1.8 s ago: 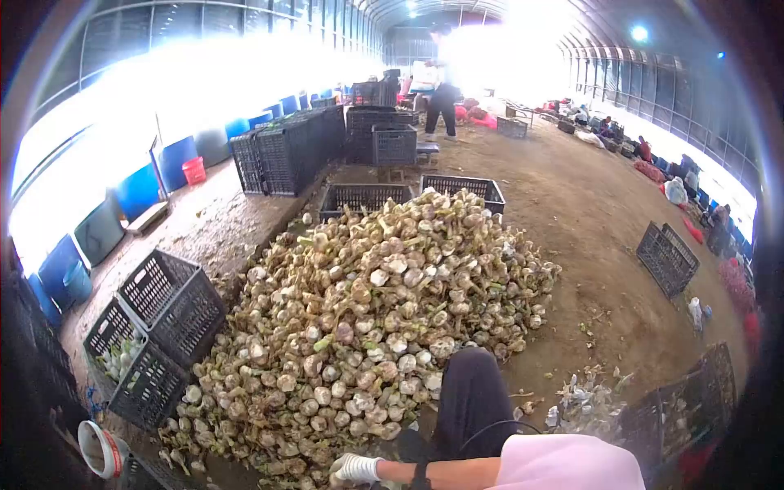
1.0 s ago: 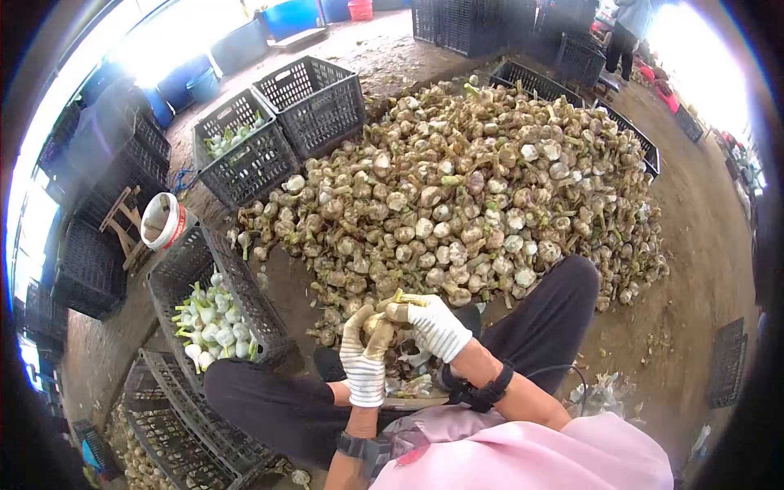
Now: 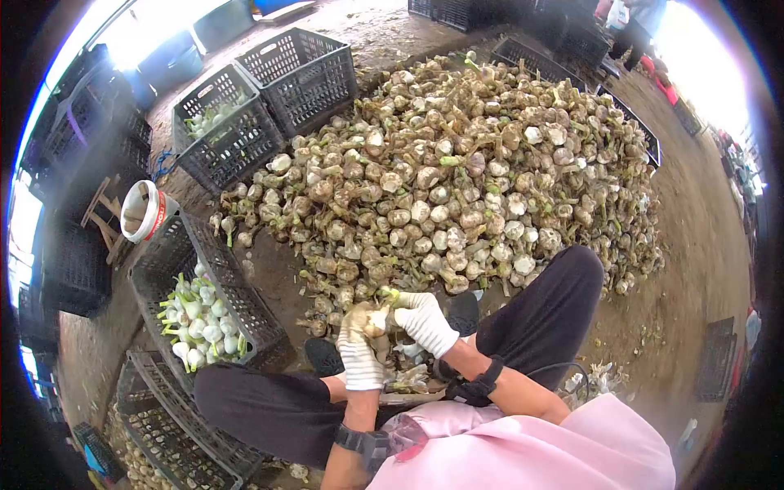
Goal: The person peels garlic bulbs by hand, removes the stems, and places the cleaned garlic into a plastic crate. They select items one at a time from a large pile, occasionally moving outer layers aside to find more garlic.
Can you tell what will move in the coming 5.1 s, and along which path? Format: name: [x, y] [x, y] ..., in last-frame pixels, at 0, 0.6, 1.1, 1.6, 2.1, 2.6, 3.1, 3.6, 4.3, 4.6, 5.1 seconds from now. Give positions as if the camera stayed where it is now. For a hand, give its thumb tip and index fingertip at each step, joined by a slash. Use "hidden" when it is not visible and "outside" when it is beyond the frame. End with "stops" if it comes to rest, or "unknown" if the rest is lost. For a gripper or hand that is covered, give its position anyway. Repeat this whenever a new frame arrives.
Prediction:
garlic bulb with green stem: [377, 318] [374, 325] [387, 317] [380, 301] [370, 316] [362, 321] [357, 322] [364, 319] [365, 320] [367, 324] [369, 326]
left hand: [359, 309]/[368, 305] [355, 312]/[362, 309] [368, 305]/[372, 305] [347, 308]/[355, 305] [350, 307]/[355, 304] [353, 307]/[350, 307] [343, 312]/[343, 312] [346, 312]/[345, 313] [354, 305]/[352, 306] [356, 308]/[355, 308] [360, 308]/[358, 309]
right hand: [389, 316]/[384, 311] [393, 326]/[382, 321] [404, 311]/[393, 308] [389, 299]/[383, 299] [391, 308]/[390, 303] [375, 330]/[368, 307] [383, 307]/[382, 301] [378, 318]/[375, 303] [380, 316]/[376, 310] [374, 319]/[374, 315] [381, 317]/[379, 319]

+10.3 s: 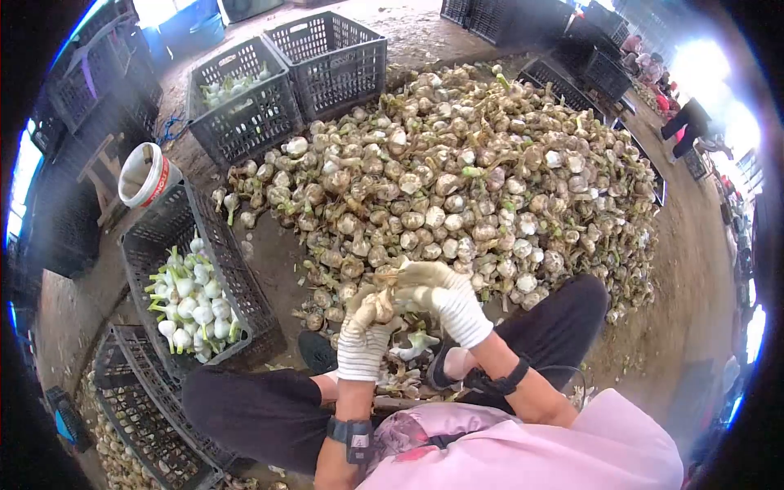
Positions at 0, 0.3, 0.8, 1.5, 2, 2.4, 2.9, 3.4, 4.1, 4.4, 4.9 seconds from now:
garlic bulb with green stem: [383, 303] [401, 313] [407, 313] [396, 326] [395, 329] [385, 326] [392, 328] [386, 333] [392, 331] [349, 336] hidden
left hand: [370, 306]/[379, 291] [413, 323]/[394, 297] [420, 321]/[401, 295] [394, 319]/[392, 301] [385, 315]/[388, 308] [365, 308]/[382, 303] [378, 304]/[390, 303] [370, 313]/[375, 308] [397, 326]/[398, 322] [334, 319]/[340, 320] [321, 309]/[330, 310]
right hand: [410, 303]/[401, 275] [412, 300]/[406, 293] [412, 313]/[406, 303] [415, 313]/[405, 308] [416, 321]/[410, 314] [420, 311]/[414, 286] [410, 322]/[401, 313] [407, 335]/[405, 325] [406, 327]/[383, 299] [397, 350]/[393, 337] [343, 292]/[337, 293]

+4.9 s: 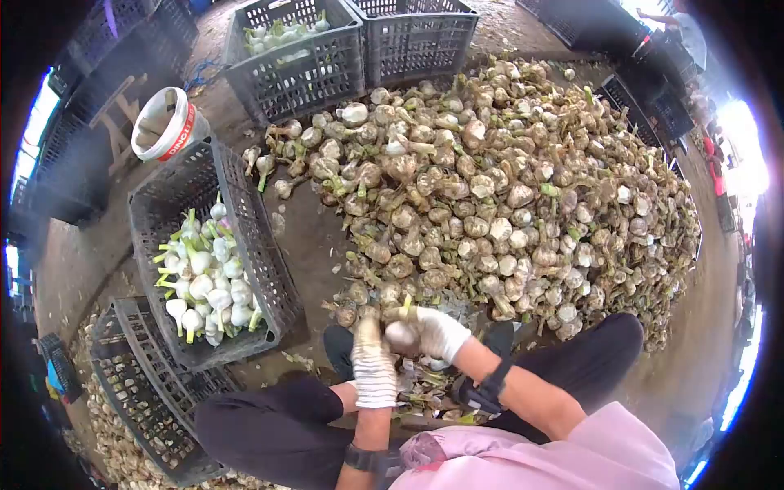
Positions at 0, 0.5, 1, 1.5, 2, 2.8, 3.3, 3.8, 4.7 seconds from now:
garlic bulb with green stem: hidden hidden [392, 300] [494, 353] [455, 360] [433, 349] [438, 357] [440, 357] [435, 351]
left hand: [370, 325]/[378, 324] [350, 331]/[356, 331] [369, 334]/[384, 329] [521, 401]/[511, 357] [475, 382]/[464, 349] [429, 348]/[450, 344] [444, 359]/[443, 341] [445, 347]/[444, 337] [450, 346]/[441, 342]
right hand: [399, 309]/[389, 306] [389, 293]/[389, 278] [406, 309]/[407, 299] [546, 385]/[534, 363] [496, 363]/[484, 350] [468, 350]/[462, 341] [479, 371]/[467, 368] [481, 366]/[469, 362] [462, 357]/[459, 345]

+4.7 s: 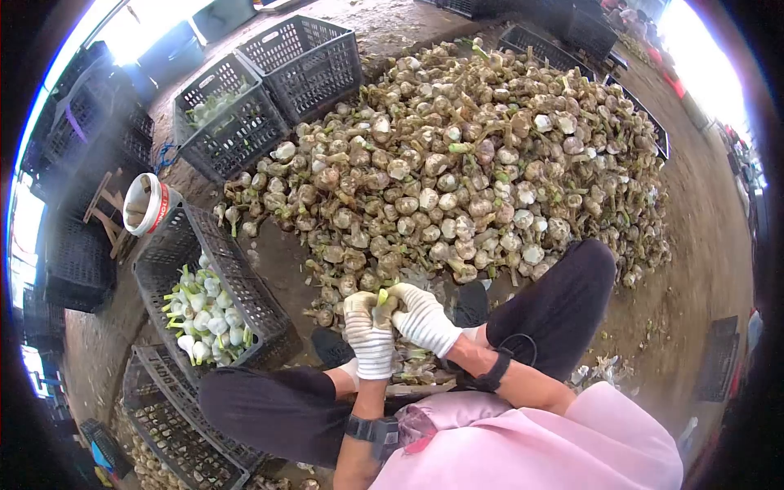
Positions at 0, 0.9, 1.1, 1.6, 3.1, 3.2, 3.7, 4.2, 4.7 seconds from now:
garlic bulb with green stem: [381, 314] [364, 320] [372, 309] [372, 310] [354, 330] [288, 326] [179, 262] stops
left hand: [381, 301]/[373, 299] [328, 297]/[350, 300] [359, 291]/[359, 292] [358, 292]/[360, 297] [321, 316]/[333, 314] [263, 330]/[277, 318] [314, 319]/[321, 321] [374, 308]/[362, 285] [388, 316]/[370, 296]
right hand: [394, 307]/[389, 298] [388, 312]/[383, 304] [387, 294]/[384, 299] [388, 305]/[385, 306] [384, 321]/[368, 300] [406, 298]/[398, 289] [378, 314]/[379, 300] [387, 293]/[379, 284] [396, 296]/[388, 294]

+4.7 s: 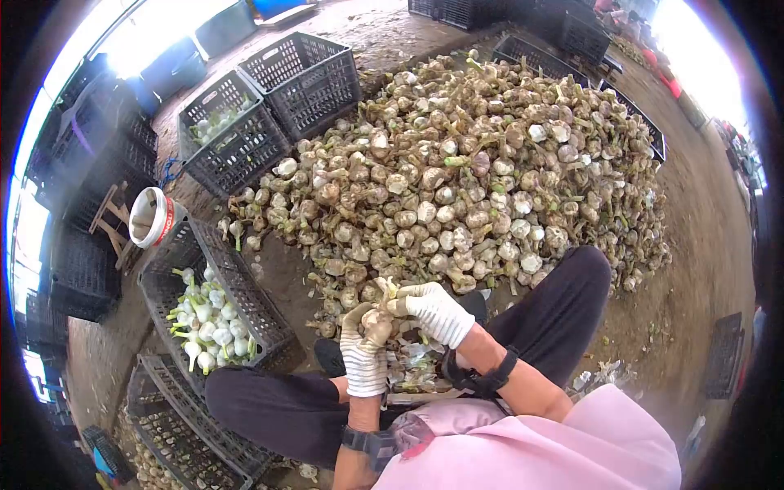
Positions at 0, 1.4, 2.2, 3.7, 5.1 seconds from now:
garlic bulb with green stem: [379, 321] [368, 325] [375, 326] [365, 318] [286, 327]
left hand: [385, 325]/[369, 306] [346, 310]/[365, 308] [363, 313]/[368, 313] [350, 309]/[362, 309] [261, 331]/[279, 316]
right hand: [393, 306]/[385, 304] [395, 320]/[383, 321] [395, 326]/[389, 323] [385, 316]/[382, 313] [409, 288]/[409, 285]

